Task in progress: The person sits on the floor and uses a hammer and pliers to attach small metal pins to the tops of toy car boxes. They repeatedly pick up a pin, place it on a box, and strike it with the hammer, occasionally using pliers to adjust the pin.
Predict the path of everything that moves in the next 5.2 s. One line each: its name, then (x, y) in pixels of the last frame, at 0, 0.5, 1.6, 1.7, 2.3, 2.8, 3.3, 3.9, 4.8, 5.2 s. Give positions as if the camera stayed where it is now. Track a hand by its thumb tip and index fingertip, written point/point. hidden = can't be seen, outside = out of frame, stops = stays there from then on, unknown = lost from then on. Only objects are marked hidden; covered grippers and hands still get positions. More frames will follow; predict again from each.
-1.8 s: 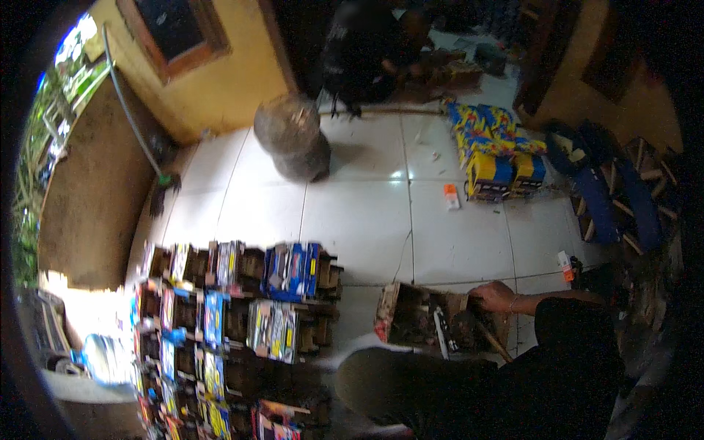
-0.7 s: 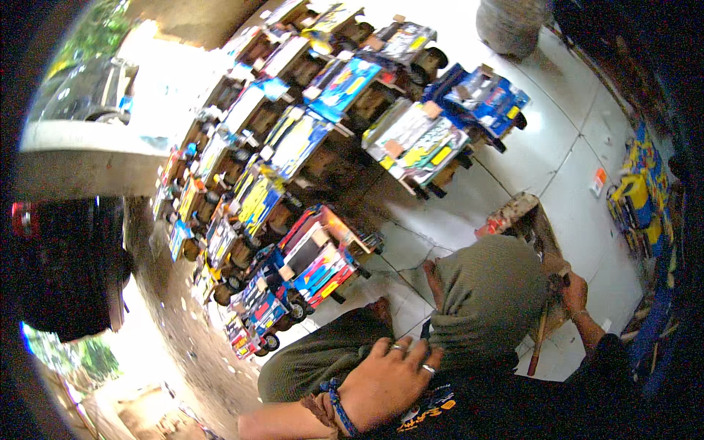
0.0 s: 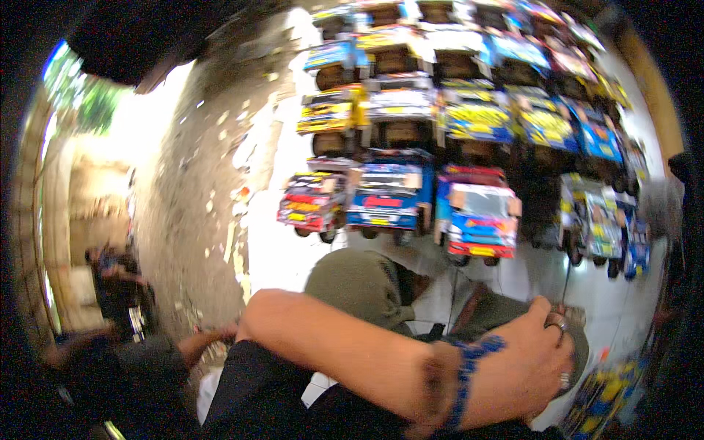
wooden toolbox: hidden hidden (558, 352) (543, 364) (547, 365) (514, 356) (511, 352) (516, 352) (511, 356) (514, 358)
left hand: (533, 392)/(548, 358) (519, 397)/(531, 365) (496, 376)/(524, 349) (490, 379)/(524, 352) (479, 374)/(521, 344) (474, 366)/(518, 340) (472, 342)/(477, 319) (477, 357)/(482, 327) (464, 355)/(489, 325) (464, 367)/(506, 336)
right hand: (548, 373)/(551, 373) (559, 350)/(561, 353) (530, 396)/(531, 400) (529, 395)/(524, 401) (534, 390)/(527, 403) (522, 401)/(528, 396) stops

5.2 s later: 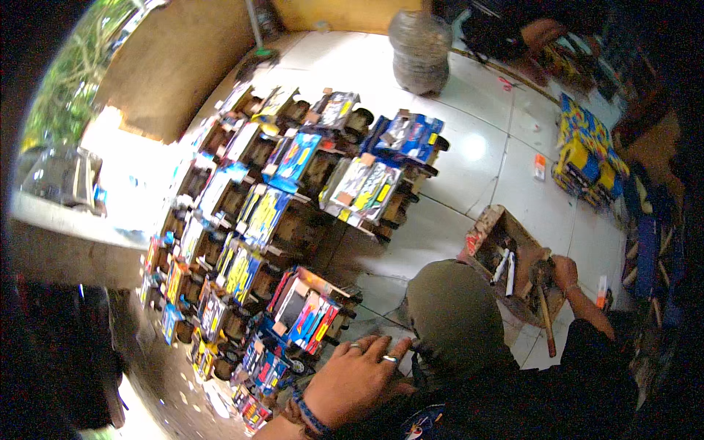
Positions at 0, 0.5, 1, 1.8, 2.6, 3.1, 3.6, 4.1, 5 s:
wooden toolbox: (512, 266) (530, 236) (531, 230) (522, 318) stops
pink and light blue toy truck: (308, 311) (308, 311) (308, 311) (308, 311) (328, 303) (324, 268) (338, 255) (329, 257) (329, 257)
dark blue Avengers toy truck: (269, 363) (269, 363) (269, 363) (269, 363) (273, 355) (299, 332) (307, 313) (297, 320) (297, 320)
red and black toy truck: (253, 409) (253, 409) (253, 409) (253, 409) (253, 409) (253, 409) (253, 409) (253, 409) (274, 376)
left hand: (408, 387)/(407, 338) (444, 407)/(439, 385) (441, 388)/(445, 371) (302, 405)/(278, 367) (302, 375)/(250, 325) (338, 354)/(273, 298) (345, 329)/(275, 277) (337, 338)/(271, 292) (293, 404)/(248, 368)
right hand: (552, 265)/(553, 263) (557, 258)/(559, 259) (564, 261)/(567, 261) (359, 339)/(290, 303) (372, 324)/(308, 284) (372, 285)/(300, 249) (382, 274)/(307, 236) (360, 289)/(270, 257) (406, 371)/(368, 364)

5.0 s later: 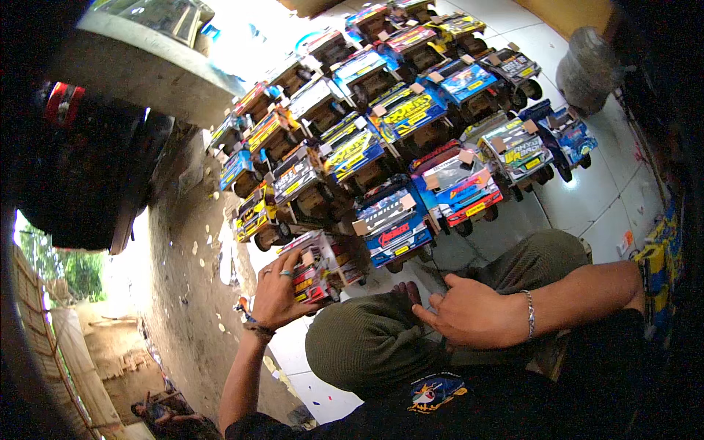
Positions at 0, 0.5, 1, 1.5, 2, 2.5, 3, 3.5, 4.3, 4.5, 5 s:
red and black toy truck: (317, 269) (336, 254) (332, 247) stops
left hand: (317, 306)/(296, 250) (356, 288)/(325, 226) (351, 277)/(320, 212) (433, 243)/(433, 191) (440, 214)/(436, 180) (440, 215)/(435, 181) (472, 295)/(498, 275) (467, 358)/(460, 347) (445, 373)/(445, 359) (445, 381)/(440, 366) outside/(261, 397)
right hand: (451, 334)/(422, 308) (458, 284)/(434, 235) (497, 222)/(458, 151) (492, 216)/(473, 151) (489, 211)/(472, 153) (488, 212)/(471, 153) (480, 181)/(472, 137) (419, 291)/(414, 277) (399, 312)/(400, 302) (396, 299)/(403, 288) outside

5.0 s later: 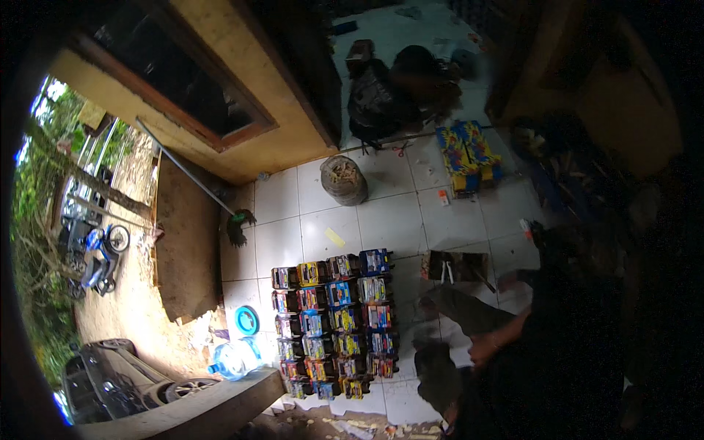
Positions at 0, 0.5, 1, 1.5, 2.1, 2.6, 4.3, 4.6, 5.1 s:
left hand: (401, 377)/(400, 379) (382, 391)/(383, 390) (410, 357)/(408, 351) (387, 404)/(384, 395) (421, 433)/(417, 426) (461, 439)/(457, 430) outside outside/(435, 434) (411, 402)/(417, 401)
right hand: (467, 361)/(468, 355) (437, 339)/(441, 335) (419, 318)/(423, 317) (470, 314)/(479, 309) (498, 309)/(507, 310) (520, 313)/(517, 310) (533, 298)/(527, 295) (503, 289)/(505, 294) (488, 260)/(491, 261)

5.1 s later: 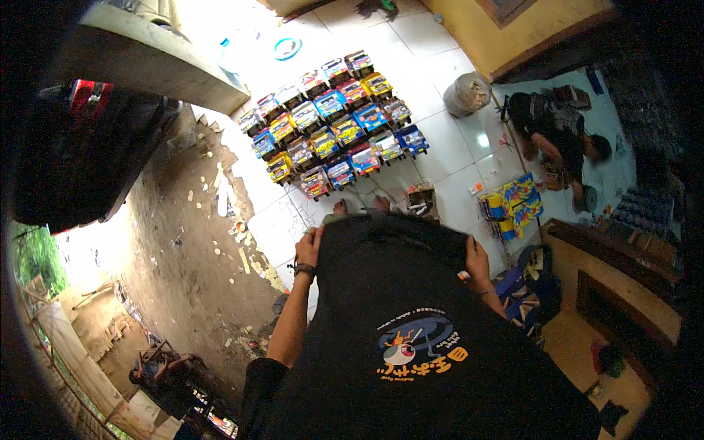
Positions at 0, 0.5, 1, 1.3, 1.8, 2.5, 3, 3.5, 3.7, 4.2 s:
left hand: (318, 228)/(317, 233) (320, 252)/(317, 258) (338, 293)/(348, 286) (350, 306)/(352, 295) (335, 297)/(337, 287) (345, 242)/(338, 240) (344, 208)/(338, 206) (341, 225)/(332, 224) (347, 222)/(341, 220) (346, 287)/(342, 284)
right hand: (467, 241)/(462, 245) (450, 244)/(449, 251) (449, 253)/(450, 254) (448, 260)/(451, 259) (444, 273)/(445, 267) (436, 239)/(447, 242) (445, 207)/(449, 209) (455, 217)/(458, 222) (467, 214)/(466, 222) (502, 177)/(496, 185)

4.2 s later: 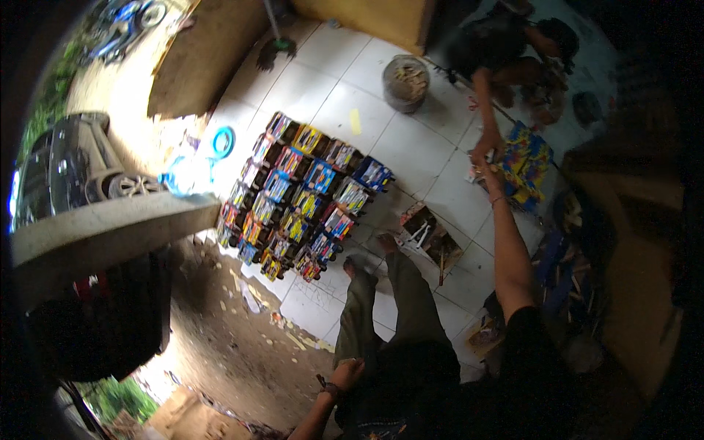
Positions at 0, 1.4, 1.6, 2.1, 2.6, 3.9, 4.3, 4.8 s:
metal plier stapler: hidden (325, 288) (316, 280) (315, 274) (315, 272) (308, 288) (309, 282) (308, 281)
left hand: (363, 364)/(361, 360) (326, 294)/(320, 293) (319, 285)/(315, 288) (320, 277)/(315, 280) (320, 276)/(313, 279) (311, 289)/(307, 292) stops
right hand: (484, 159)/(485, 170) (333, 279)/(316, 263) (330, 269)/(311, 249) (329, 270)/(310, 253) (328, 270)/(311, 255) (323, 278)/(300, 265) stops

